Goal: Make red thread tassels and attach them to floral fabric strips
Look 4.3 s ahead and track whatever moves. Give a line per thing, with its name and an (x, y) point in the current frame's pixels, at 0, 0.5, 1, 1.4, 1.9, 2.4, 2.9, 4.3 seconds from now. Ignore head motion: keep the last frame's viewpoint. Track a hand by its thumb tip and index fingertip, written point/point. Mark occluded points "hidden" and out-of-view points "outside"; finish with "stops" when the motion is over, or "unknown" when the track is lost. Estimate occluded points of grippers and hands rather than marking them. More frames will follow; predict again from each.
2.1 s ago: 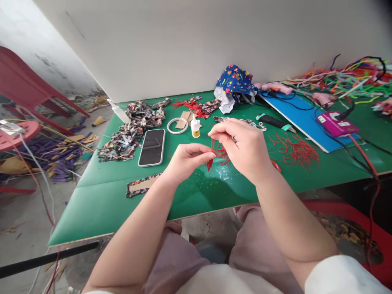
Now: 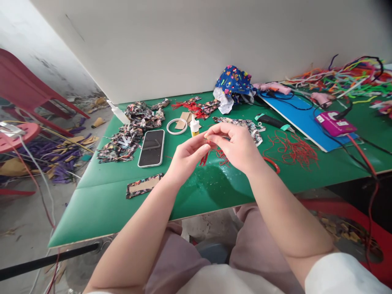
red thread tassel: (205, 157) (209, 155) (210, 156) (207, 158) (208, 154) (218, 145) (217, 144) (209, 152)
left hand: (210, 146)/(212, 132) (213, 147)/(218, 150) (213, 149)/(215, 151) (212, 148)/(213, 150) (213, 149)/(215, 148) (219, 156)/(218, 160) (213, 148)/(214, 136) (212, 147)/(213, 150)
right hand: (210, 136)/(206, 137) (213, 133)/(209, 134) (217, 130)/(212, 131) (216, 129)/(211, 131) (221, 125)/(217, 126) (227, 120)/(223, 122) (219, 130)/(212, 131) (220, 126)/(215, 128)

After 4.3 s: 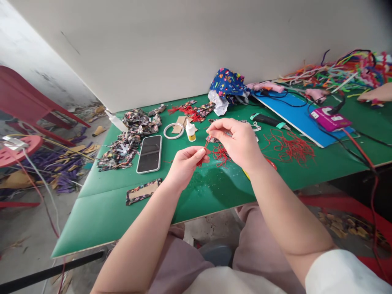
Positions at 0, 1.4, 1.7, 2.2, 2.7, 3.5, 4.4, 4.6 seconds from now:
red thread tassel: (203, 155) (202, 150) (201, 150) (200, 146) (200, 145) (200, 148) (200, 155) (200, 151)
left hand: (206, 150)/(208, 153) (203, 146)/(206, 151) (202, 147)/(207, 150) (200, 148)/(203, 149) (199, 149)/(203, 147) (199, 154)/(202, 149) (202, 144)/(208, 156) (203, 148)/(209, 151)
right hand: (212, 130)/(207, 132) (207, 139)/(201, 127) (202, 148)/(195, 145) (205, 144)/(205, 148) (206, 145)/(204, 147) (208, 146)/(204, 151) (204, 149)/(203, 154) (204, 147)/(205, 153)

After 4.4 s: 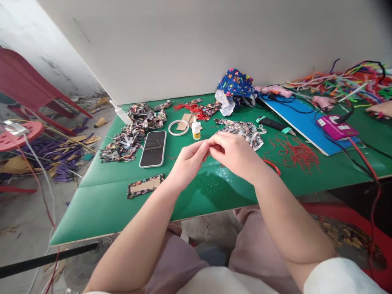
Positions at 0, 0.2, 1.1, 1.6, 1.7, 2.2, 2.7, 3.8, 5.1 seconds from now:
red thread tassel: (207, 153) (208, 149) (197, 144) (197, 152) (198, 151) (204, 146) (201, 144) (128, 155) (154, 155)
single thin red thread: (173, 158) hidden hidden hidden hidden hidden hidden hidden (152, 140)
left hand: (211, 142)/(215, 155) (211, 146)/(216, 150) (194, 144)/(195, 142) (208, 154)/(206, 132) (206, 153)/(207, 134) (202, 147)/(208, 141) (199, 146)/(197, 143) (128, 154)/(132, 151) (158, 153)/(163, 152)
right hand: (211, 147)/(210, 152) (211, 146)/(212, 151) (206, 139)/(203, 144) (205, 145)/(207, 152) (206, 145)/(209, 152) (208, 143)/(207, 149) (208, 140)/(205, 144) (175, 161)/(173, 158) (159, 139)/(161, 139)

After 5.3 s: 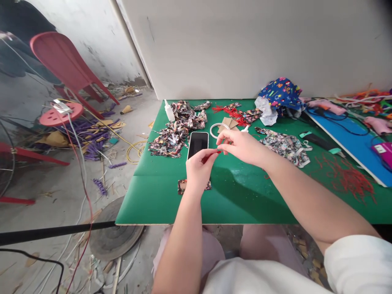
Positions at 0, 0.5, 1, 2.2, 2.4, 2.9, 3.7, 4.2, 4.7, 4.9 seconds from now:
red thread tassel: (211, 155) (211, 156) (214, 152) (225, 159) (233, 166) (235, 164) (237, 158) (243, 164) (256, 176) (252, 174)
single thin red thread: (218, 149) (219, 151) (220, 152) (230, 154) (236, 161) hidden hidden (247, 161) (257, 172) (254, 170)
left hand: (217, 154)/(218, 152) (217, 154)/(217, 147) (215, 153)/(215, 150) (227, 156)/(227, 156) (234, 164)/(234, 166) (235, 165)/(236, 166) (238, 158)/(240, 157) (243, 160)/(245, 159) (252, 173)/(255, 178) (253, 175)/(254, 178)
right hand: (219, 147)/(219, 147) (220, 151)/(221, 149) (222, 152)/(220, 154) (231, 155)/(228, 157) (238, 159)/(236, 163) (239, 161)/(240, 165) (244, 160)/(236, 158) (252, 163)/(248, 161) (261, 170)/(258, 173) (259, 169)/(257, 174)

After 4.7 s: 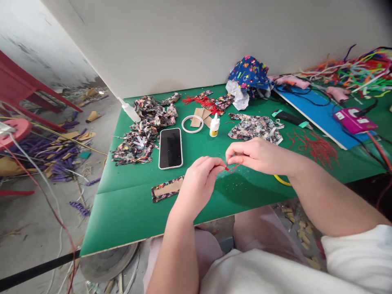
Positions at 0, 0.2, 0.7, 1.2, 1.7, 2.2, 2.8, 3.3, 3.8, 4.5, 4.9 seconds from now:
red thread tassel: (227, 168) (225, 166) (211, 152) (205, 155) (215, 167) (225, 167) (218, 152) (224, 159) (218, 158) stops
single thin red thread: (228, 163) (225, 161) (216, 157) (208, 152) (217, 161) hidden hidden hidden (228, 155) (223, 158) (222, 157)
left hand: (222, 166)/(227, 170) (225, 167)/(228, 169) (211, 156)/(214, 154) (205, 152)/(207, 153) (213, 164)/(215, 163) (225, 172)/(227, 172) (217, 151)/(219, 151) (225, 155)/(226, 155) (220, 152)/(221, 152) (218, 156)/(220, 157) (218, 156)/(219, 158)
right hand: (231, 161)/(230, 164) (232, 159)/(231, 165) (215, 149)/(213, 154) (214, 154)/(208, 152) (221, 157)/(218, 158) (235, 161)/(232, 162) (223, 154)/(220, 155) (234, 156)/(227, 155) (237, 158)/(234, 160) (225, 158)/(222, 159) (224, 158)/(218, 159)

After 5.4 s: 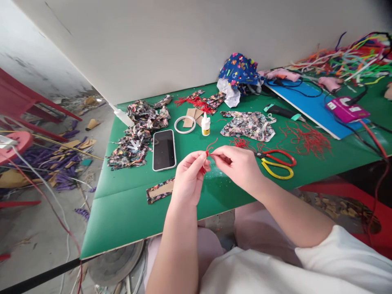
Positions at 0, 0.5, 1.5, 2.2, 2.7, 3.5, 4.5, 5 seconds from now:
red thread tassel: (207, 155) (205, 155) (204, 155) (200, 154) (199, 156) (208, 154) stops
left hand: (206, 154)/(207, 155) (204, 154)/(205, 154) (203, 152)/(204, 152) (199, 152)/(199, 151) (199, 151)/(200, 154) (207, 152)/(208, 154) (212, 160)/(214, 152) (208, 156)/(210, 155)
right hand: (215, 157)/(212, 159) (212, 159)/(209, 153) (212, 154)/(210, 157) (212, 155)/(214, 160) (220, 155)/(219, 153) (207, 158)/(203, 154) (214, 156)/(212, 160) (213, 157)/(212, 162)

